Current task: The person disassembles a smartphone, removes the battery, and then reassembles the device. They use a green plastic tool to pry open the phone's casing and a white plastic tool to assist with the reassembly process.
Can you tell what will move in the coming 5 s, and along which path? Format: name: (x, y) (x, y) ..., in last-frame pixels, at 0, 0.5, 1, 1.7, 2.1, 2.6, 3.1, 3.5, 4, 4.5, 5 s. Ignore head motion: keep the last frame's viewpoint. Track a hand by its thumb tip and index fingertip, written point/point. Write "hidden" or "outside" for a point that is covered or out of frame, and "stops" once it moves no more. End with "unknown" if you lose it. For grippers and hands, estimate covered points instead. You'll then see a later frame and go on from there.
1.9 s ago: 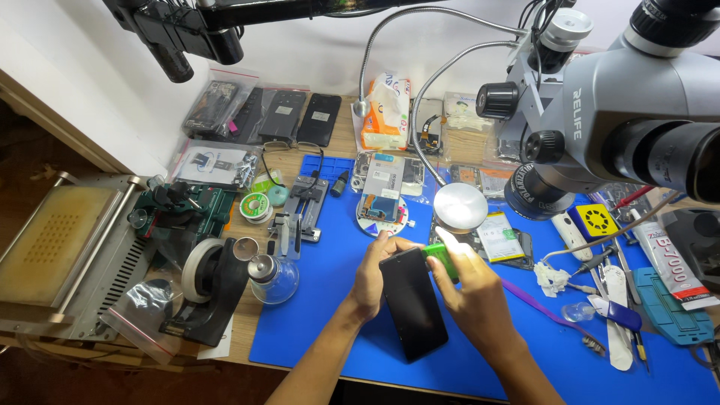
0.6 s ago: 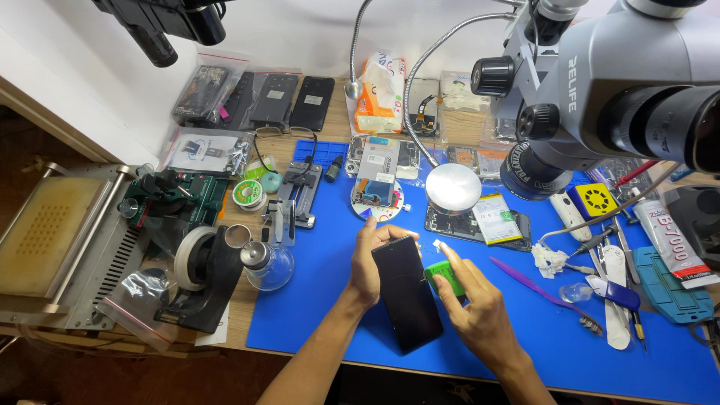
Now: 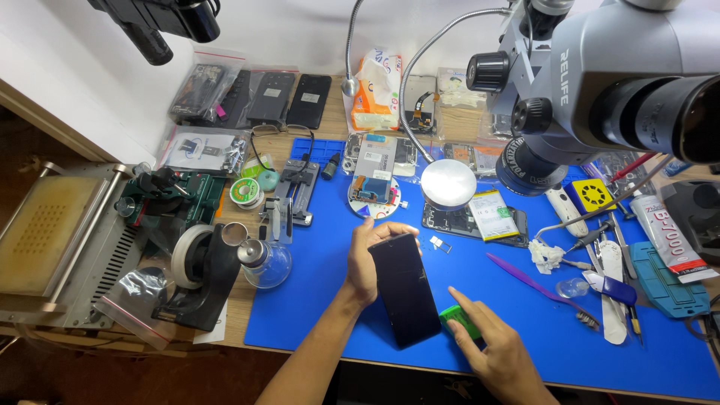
green square plastic tool: (459, 322) (462, 306) (445, 269) (416, 244) (457, 250) (437, 241) (436, 239) (435, 239) (435, 240) (431, 244) (444, 293)
round silver gooseneck lamp: (448, 182) (448, 182) (449, 180) (420, 148) (425, 160) stops
left hand: (371, 222)/(417, 241) (365, 229)/(401, 239) (376, 241)/(408, 240) (382, 241)/(407, 245) (382, 243)/(414, 238) (380, 238)/(411, 238) (379, 239)/(411, 238) (380, 238)/(411, 238) (379, 237)/(411, 238) (376, 239)/(409, 239) (369, 235)/(405, 237)
right hand: (452, 335)/(451, 293) (452, 313)/(439, 291) (428, 275)/(457, 221) (402, 249)/(430, 186) (447, 253)/(459, 215) (433, 248)/(438, 218) (432, 248)/(437, 219) (432, 247)/(439, 218) (429, 248)/(438, 218) (425, 252)/(430, 219) (436, 303)/(439, 267)

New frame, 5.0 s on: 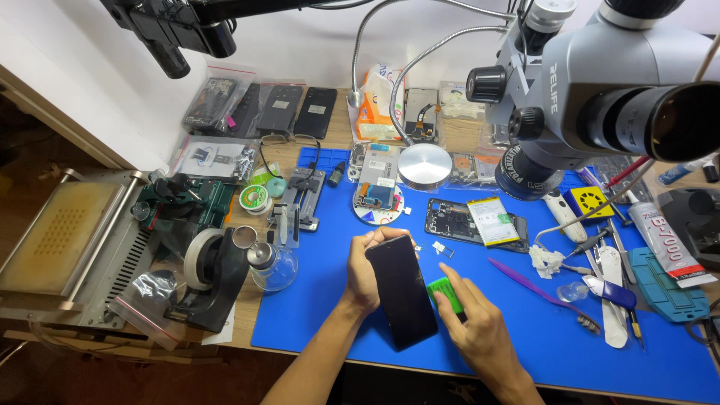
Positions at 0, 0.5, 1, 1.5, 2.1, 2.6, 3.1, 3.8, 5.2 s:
black smartphone screen assembly: (402, 292) (401, 286) (407, 276) (413, 292) (411, 287) (413, 287) (412, 288) (408, 278) (411, 281)
green square plastic tool: (446, 296) (474, 319) (430, 306) (419, 260) (417, 255) (418, 255) (415, 256) (415, 276) (425, 288)
left hand: (373, 239)/(407, 241) (367, 239)/(404, 233) (383, 245)/(408, 226) (384, 248)/(409, 230) (384, 246)/(408, 229) (384, 247)/(406, 230) (385, 248)/(405, 230) (381, 246)/(401, 229) (389, 262)/(402, 237)
right hand: (438, 306)/(441, 270) (464, 328)/(466, 299) (426, 318)/(438, 284) (416, 272)/(423, 232) (413, 268)/(420, 229) (412, 270)/(420, 230) (410, 269)/(418, 229) (414, 292)/(415, 252) (420, 298)/(423, 267)

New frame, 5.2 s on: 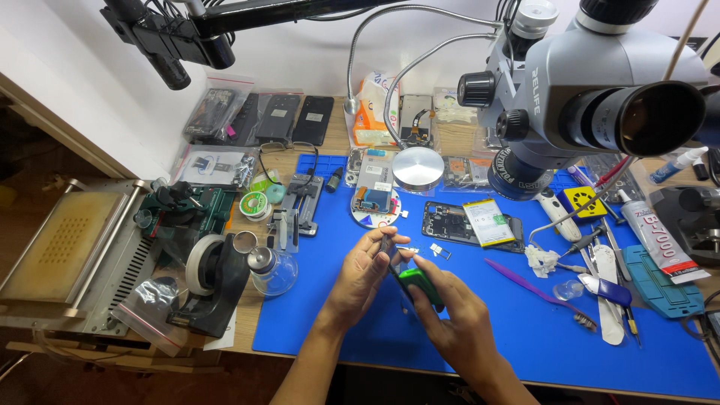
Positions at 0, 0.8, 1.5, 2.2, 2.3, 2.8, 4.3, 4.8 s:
black smartphone screen assembly: (406, 281) (410, 288) (410, 283) (410, 280) (409, 280) (411, 280) (421, 283) (417, 281)
green square plastic tool: (420, 287) (430, 321) (439, 314) (446, 309) (446, 308) (446, 307) (501, 289) (501, 289)
left hand: (383, 262)/(397, 238) (388, 264)/(397, 241) (417, 289)/(402, 243) (419, 288)/(401, 244) (420, 288)/(401, 243) (419, 285)/(401, 242) (424, 284)/(405, 237) (426, 290)/(407, 235)
right hand: (415, 297)/(417, 266) (421, 330)/(425, 309) (428, 326)/(439, 301) (433, 319)/(446, 295) (433, 317)/(446, 293) (434, 315)/(447, 290) (433, 303)/(424, 293) (430, 302)/(424, 292)

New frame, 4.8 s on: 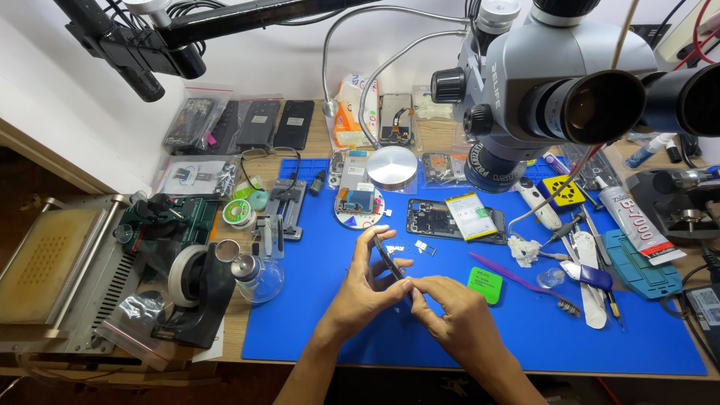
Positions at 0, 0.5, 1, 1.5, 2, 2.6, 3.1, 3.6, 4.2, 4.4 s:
black smartphone screen assembly: (401, 279) (400, 281) (368, 277) (366, 277) (389, 283) (421, 282) (415, 275) (407, 275) (415, 273) (417, 270)
flat white plastic pry tool: (589, 281) (589, 281) (589, 281) (589, 281) (598, 264) (627, 249) (503, 300) (501, 302) hidden hidden
left hand: (410, 287)/(389, 235) (400, 282)/(381, 235) (346, 268)/(352, 237) (356, 274)/(343, 229) (383, 285)/(367, 238) (420, 288)/(393, 235) (431, 297)/(386, 236) (420, 290)/(371, 234) (446, 309)/(386, 231) (441, 304)/(394, 229)
right hand: (415, 300)/(409, 290) (418, 296)/(410, 282) (423, 316)/(416, 303) (633, 271)/(632, 263) (594, 243)/(600, 251) (628, 252)/(631, 245) (448, 301)/(452, 299) (444, 308)/(444, 304) (446, 295)/(440, 290) (448, 291)/(442, 288)

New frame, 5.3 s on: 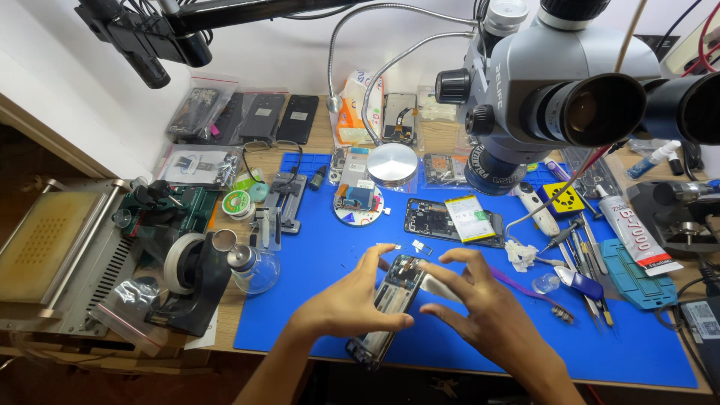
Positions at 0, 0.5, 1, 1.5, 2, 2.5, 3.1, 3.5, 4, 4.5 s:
black smartphone screen assembly: (387, 312) (379, 291) (366, 276) (363, 273) (360, 272) (360, 272) (383, 292) (379, 290) (397, 284) (400, 280)
flat white plastic pry tool: (439, 287) (433, 295) (427, 303) (424, 295) (429, 299) (425, 301) (421, 283) (433, 282) (426, 297) (426, 297)
left hand: (414, 329)/(397, 252) (359, 253)/(403, 260) (310, 224)/(378, 230) (324, 219)/(373, 235) (325, 224)/(367, 232) (327, 226)/(365, 232) (359, 253)/(407, 270) (354, 271)/(404, 279) (373, 283)/(419, 278) (383, 270)/(420, 279)
right hand: (426, 315)/(424, 272) (432, 290)/(432, 296) (415, 282)/(410, 290) (407, 292)/(404, 298) (406, 298)/(404, 305) (407, 297)/(403, 302) (417, 291)/(416, 289) (438, 290)/(433, 273) (421, 304)/(410, 293) (405, 301)/(405, 294)

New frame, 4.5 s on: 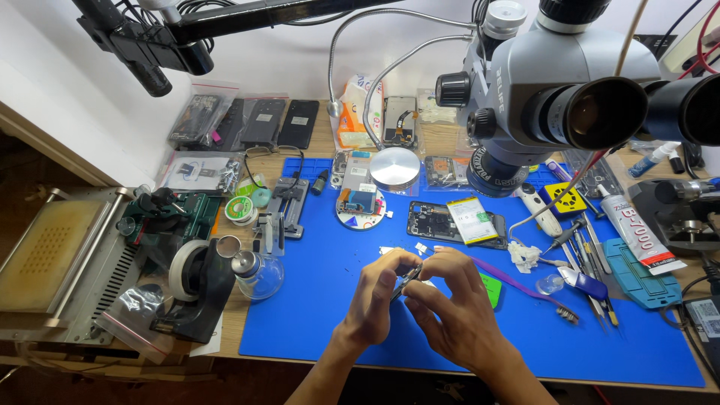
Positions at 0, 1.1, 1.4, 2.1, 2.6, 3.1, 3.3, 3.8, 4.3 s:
black smartphone screen assembly: (405, 283) (413, 284) (416, 287) (409, 296) (392, 278) (386, 279) stops
left hand: (388, 274)/(424, 282) (404, 263)/(426, 284) (412, 264)/(437, 282) (416, 334)/(420, 264) (409, 308)/(384, 251) (402, 306)/(375, 254) (401, 308)/(375, 256) (405, 307)/(368, 262) (405, 308)/(396, 284)
right hand: (410, 305)/(410, 297) (413, 313)/(406, 298) (406, 318)/(413, 303) (440, 297)/(440, 284) (416, 311)/(405, 297) (409, 312)/(400, 299) (412, 314)/(401, 295) (414, 309)/(406, 290) (411, 305)/(404, 288)

